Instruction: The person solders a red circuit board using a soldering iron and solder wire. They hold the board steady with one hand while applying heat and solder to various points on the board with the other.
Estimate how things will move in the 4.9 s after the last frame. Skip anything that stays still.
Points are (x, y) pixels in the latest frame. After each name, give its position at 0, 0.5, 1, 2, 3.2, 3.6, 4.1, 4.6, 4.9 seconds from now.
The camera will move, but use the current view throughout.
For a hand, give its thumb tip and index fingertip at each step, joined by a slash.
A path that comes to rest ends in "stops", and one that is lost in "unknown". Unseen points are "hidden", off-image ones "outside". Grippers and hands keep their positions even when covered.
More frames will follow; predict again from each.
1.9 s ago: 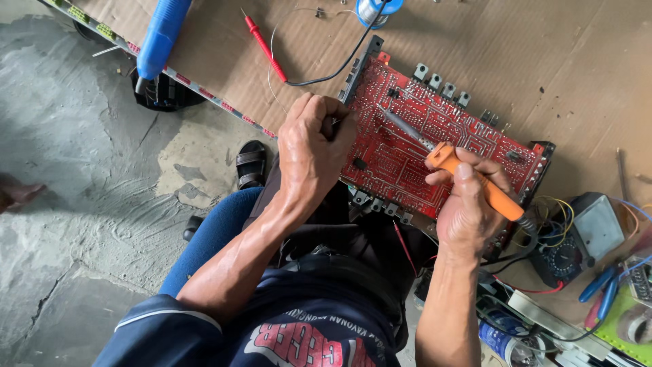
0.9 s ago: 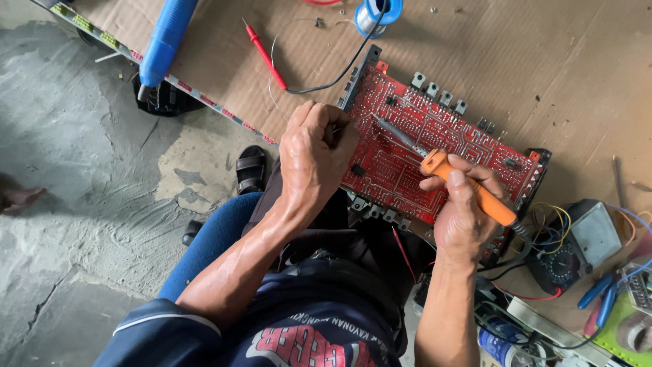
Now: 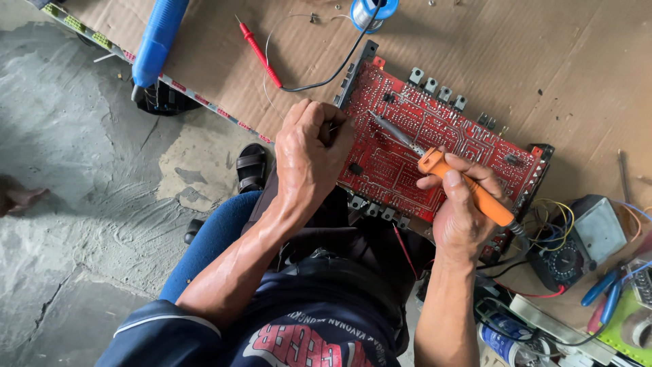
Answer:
orange-handled soldering iron: (444, 169) (444, 169) (444, 170) (443, 170) (449, 167) (463, 155) (455, 153) stops
thin solder wire: (266, 64) (266, 65) (266, 65) (267, 63) (265, 67) (266, 68) (269, 75) stops
right hand: (451, 174)/(451, 162) (452, 174)/(451, 163) (451, 174)/(451, 162) (451, 175)/(451, 163) (462, 174)/(458, 160) (459, 169)/(475, 146) (466, 156)/(467, 155) (464, 157)/(463, 152) (463, 156)/(463, 151)

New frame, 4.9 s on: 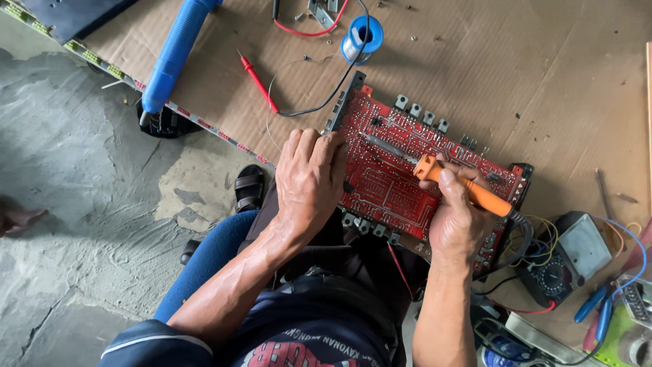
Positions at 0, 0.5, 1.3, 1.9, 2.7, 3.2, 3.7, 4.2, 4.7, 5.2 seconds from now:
red circuit board: (416, 174) (416, 173) (415, 174) (416, 171) (413, 168) (413, 168) (414, 169) (415, 171) (421, 176) (431, 189)
orange-handled soldering iron: (436, 172) (436, 172) (435, 172) (437, 182) (430, 182) (429, 182) (430, 182) (442, 191) (534, 225) (575, 228)
thin solder wire: (269, 103) (268, 102) (268, 102) (268, 104) (267, 104) (268, 103) (265, 103) (266, 104) (267, 111) (272, 122)
left hand: (344, 145)/(340, 142) (344, 145)/(340, 142) (343, 145)/(339, 142) (345, 144)/(339, 142) (345, 143)/(340, 143) (346, 142)/(341, 141) (342, 143)/(337, 139) (335, 141)/(331, 138) (334, 160)/(317, 139) (326, 171)/(318, 142)
right hand: (446, 174)/(446, 169) (444, 175)/(445, 170) (445, 174)/(444, 171) (442, 187)/(443, 178) (436, 189)/(440, 178) (433, 189)/(438, 177) (436, 191)/(440, 179) (443, 204)/(455, 188) (504, 235)/(535, 223) (532, 235)/(581, 231)

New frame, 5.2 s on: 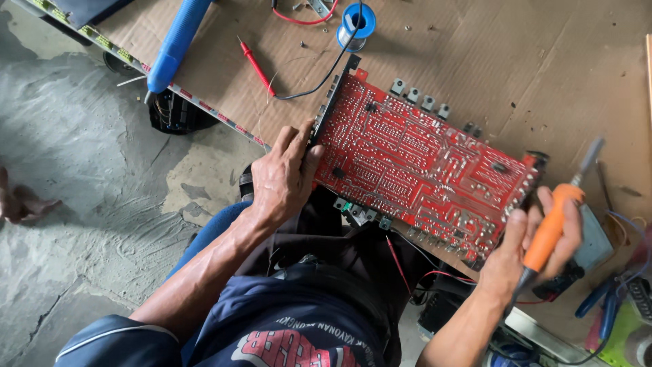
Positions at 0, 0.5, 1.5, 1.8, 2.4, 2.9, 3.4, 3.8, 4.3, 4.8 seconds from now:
red circuit board: (420, 166) (432, 179) (435, 178) (423, 165) (421, 159) stops
orange-handled soldering iron: (563, 204) (614, 267) (620, 269) (579, 207) (442, 212) (447, 217) (455, 222) (483, 220) (487, 224) (461, 236)
thin solder wire: (267, 100) (268, 103) (270, 99) (271, 100) (311, 121) (325, 131) (330, 131) (304, 120) (304, 123) (313, 124)
left hand: (318, 149)/(311, 121) (313, 155)/(309, 124) (313, 155)/(308, 124) (321, 147)/(315, 121) (377, 212)/(391, 200) (394, 226)/(396, 218) (404, 230)/(403, 223) (383, 189)/(379, 185) (381, 177)/(379, 174) (405, 177)/(398, 179)
right hand: (522, 214)/(569, 207) (550, 268)/(620, 277) (563, 265)/(626, 277) (532, 214)/(584, 208) (422, 225)/(435, 217) (424, 228)/(441, 227) (436, 228)/(452, 231) (467, 229)/(481, 227) (479, 234)/(500, 226) (461, 243)/(472, 232)

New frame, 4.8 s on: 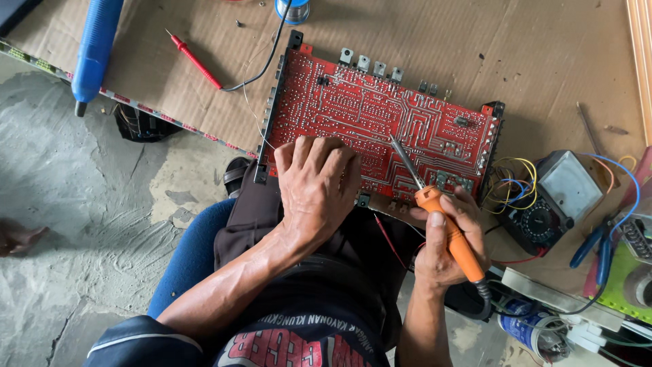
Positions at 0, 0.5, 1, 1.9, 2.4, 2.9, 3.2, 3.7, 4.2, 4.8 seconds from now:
red circuit board: (378, 129) (379, 127) (382, 131) (398, 148) (406, 157) (406, 161) (391, 144) (380, 139) (376, 135) (375, 133)
orange-handled soldering iron: (435, 207) (436, 205) (516, 161) (598, 221) (628, 252) (636, 274) (575, 187) (525, 163) (449, 189) (448, 189)
thin solder wire: (251, 112) (251, 111) (201, 60) (197, 70) (194, 71) (193, 74) (194, 73) (204, 73) (206, 83) (206, 83)
left hand: (362, 154)/(354, 157) (362, 156)/(355, 157) (284, 123)/(285, 117) (246, 138)/(249, 119) (247, 132)/(249, 136) (245, 134)/(247, 133) (258, 130)/(258, 119) (267, 125)/(266, 126) (265, 132)/(265, 127) (263, 131)/(266, 130)
right hand: (435, 215)/(446, 200) (434, 211)/(447, 196) (487, 177)/(517, 157) (554, 241)/(607, 233) (585, 279)/(645, 271) (596, 297)/outside (549, 211)/(590, 194) (503, 187)/(529, 168) (461, 194)/(458, 187) (461, 193)/(456, 185)

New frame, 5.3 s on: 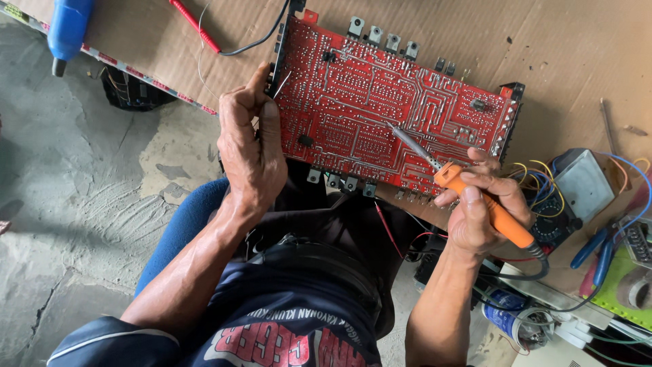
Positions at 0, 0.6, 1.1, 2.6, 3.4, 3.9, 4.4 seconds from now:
red circuit board: (389, 117) (398, 124) (415, 136) (375, 142) (384, 146) (394, 139) (386, 130)
orange-handled soldering iron: (457, 182) (531, 144) (623, 203) (638, 202) (644, 228) (628, 225) (532, 164)
thin solder wire: (200, 45) (214, 38) (197, 40) (173, 48) (176, 45) (177, 44) (189, 41)
left hand: (265, 106)/(265, 106) (272, 103)/(272, 106) (244, 118)/(246, 120) (251, 99)/(250, 99) (247, 98)/(247, 101) (239, 110)/(242, 108) (275, 103)/(274, 95)
right hand: (473, 190)/(467, 181) (494, 164)/(533, 142) (579, 232)/(633, 220) (601, 243)/outside (609, 275)/outside (591, 259)/(642, 239) (512, 190)/(540, 166)

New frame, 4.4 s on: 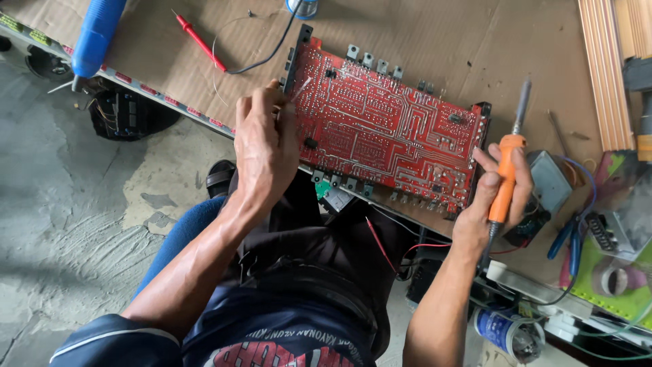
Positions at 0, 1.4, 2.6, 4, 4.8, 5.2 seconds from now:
red circuit board: (385, 131) (384, 123) (384, 120) (387, 115) stops
orange-handled soldering iron: (509, 153) (460, 177) (451, 169) (460, 186) (455, 174) (446, 184)
thin solder wire: (214, 56) (266, 100) (268, 95) (271, 88) stops
left hand: (286, 110)/(286, 103) (364, 169)/(357, 170) (374, 156)/(366, 160) (379, 145)/(374, 147) (381, 136)/(378, 138) (382, 132)/(379, 131)
right hand: (496, 177)/(516, 155) (457, 187)/(471, 178) (450, 180)/(470, 157) (463, 188)/(468, 180) (449, 182)/(467, 171) (452, 185)/(456, 178)

